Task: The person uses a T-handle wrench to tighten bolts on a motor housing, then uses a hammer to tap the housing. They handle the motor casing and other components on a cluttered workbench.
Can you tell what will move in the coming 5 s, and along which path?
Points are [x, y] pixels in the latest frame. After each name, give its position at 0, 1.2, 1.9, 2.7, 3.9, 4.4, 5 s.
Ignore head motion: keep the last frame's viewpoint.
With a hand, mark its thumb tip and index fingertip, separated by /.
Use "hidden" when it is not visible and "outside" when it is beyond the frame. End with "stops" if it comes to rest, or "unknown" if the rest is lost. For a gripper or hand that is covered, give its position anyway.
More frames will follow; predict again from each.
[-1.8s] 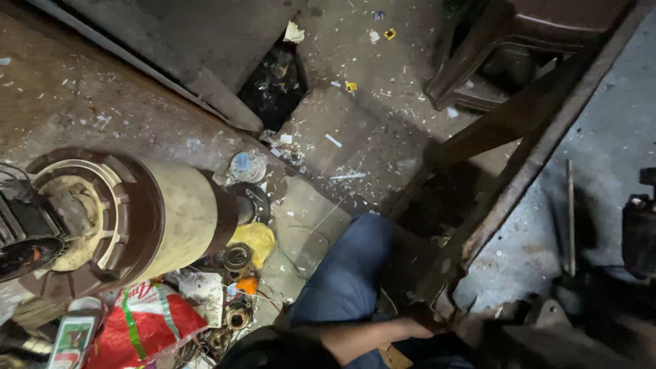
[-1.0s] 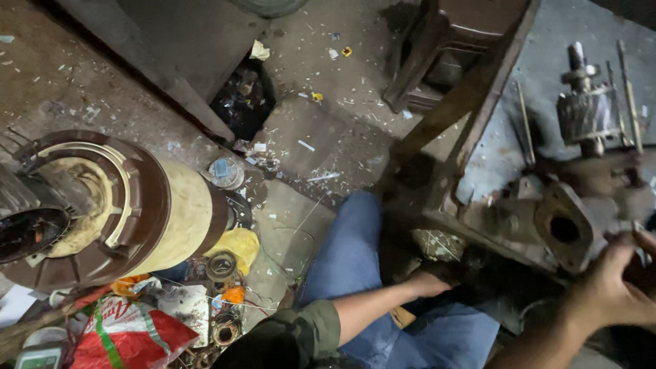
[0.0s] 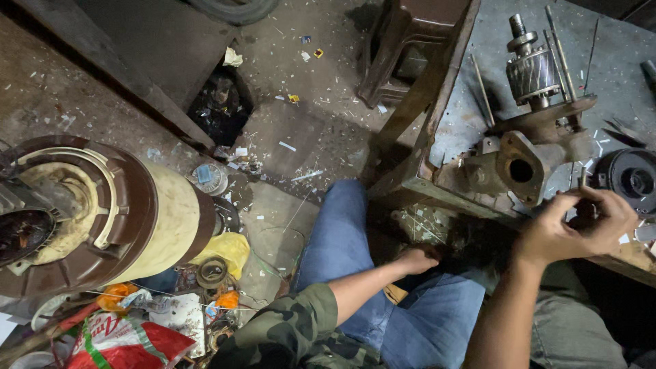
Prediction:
motor housing with rotor shaft: [537, 128] [537, 128] [537, 128] [555, 127] [556, 123] [548, 117] [524, 128]
small bunch of bolts: [581, 178] hidden [604, 208] [611, 203] stops
left hand: [448, 261]/[444, 255] [448, 267]/[434, 269] [451, 265]/[440, 269] [540, 111]/[560, 59] [555, 92]/[573, 56] [552, 84]/[564, 56] [517, 75]/[521, 51]
right hand: [574, 200]/[582, 195] [540, 218]/[550, 214] [599, 218]/[627, 215] [502, 165]/[549, 153] [505, 193]/[550, 190] [510, 217]/[553, 222] [469, 184]/[517, 187]

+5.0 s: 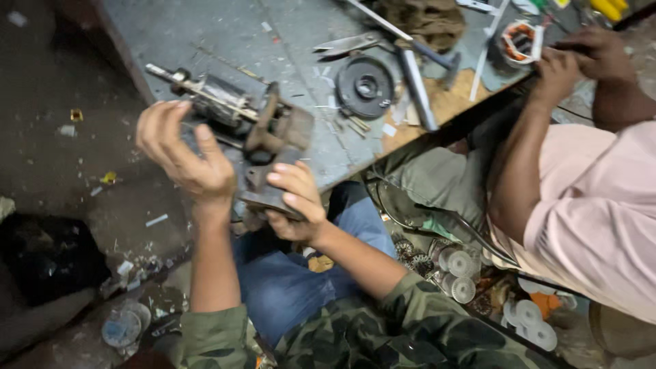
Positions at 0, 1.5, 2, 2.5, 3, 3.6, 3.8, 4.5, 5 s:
motor housing with rotor shaft: [261, 128] [271, 112] [262, 130] [267, 126] [269, 126] [268, 124] [268, 127] stops
T-handle wrench: [400, 34] [385, 16] [394, 34] [368, 60] [352, 69] [381, 52] stops
steel ball-peen hammer: [413, 80] [413, 80] [413, 80] [413, 80] [413, 80] [413, 80] [413, 80] [422, 31] [471, 20]
left hand: [203, 124]/[183, 104] [234, 79]/[206, 60] [222, 106]/[204, 91] [222, 102]/[204, 88] [223, 102]/[205, 89] [226, 101]/[208, 89] [225, 103]/[207, 88] [217, 98]/[198, 84] [216, 101]/[196, 87]
right hand: [267, 213]/[291, 195] [444, 72]/[436, 44] [453, 57]/[459, 39] [407, 95]/[419, 79] [387, 131]/[378, 116] [406, 113]/[400, 94] [438, 106]/[429, 81] [428, 44]/outside [492, 24]/outside

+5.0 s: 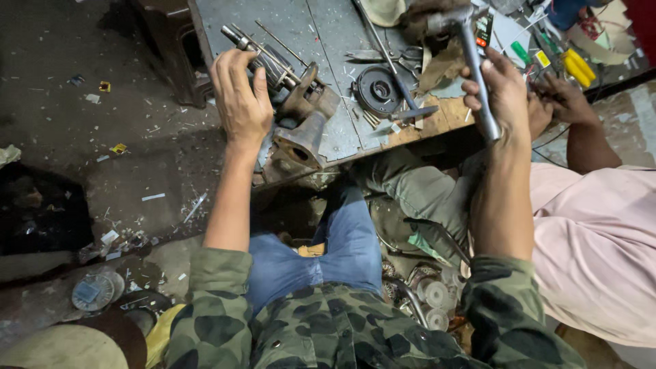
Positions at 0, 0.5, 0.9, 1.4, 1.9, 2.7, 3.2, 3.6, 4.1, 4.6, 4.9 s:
motor housing with rotor shaft: [297, 103] [298, 101] [305, 100] [306, 115] [304, 115] [303, 110] [303, 108] [302, 106] [304, 107] [309, 107] [309, 103]
steel ball-peen hammer: [470, 56] [473, 117] [443, 178] [383, 213] [348, 223] [346, 178] [343, 146] [340, 141] [336, 154] [341, 202] [340, 140]
left hand: [262, 69]/[251, 55] [328, 158]/[268, 124] [317, 151]/[279, 113] [249, 149]/[246, 74] [256, 111]/[227, 86] [255, 102]/[231, 80] [257, 103]/[233, 80] [259, 104]/[235, 81] [260, 105]/[235, 81] stops
right hand: [486, 62]/[487, 46] [474, 143]/[467, 121] [443, 204]/[429, 182] [376, 240]/[376, 218] [358, 238]/[356, 219] [367, 183]/[357, 170] [369, 173]/[359, 158] [368, 171]/[354, 154] [372, 171]/[352, 159] [378, 192]/[359, 192] [373, 166]/[358, 147]

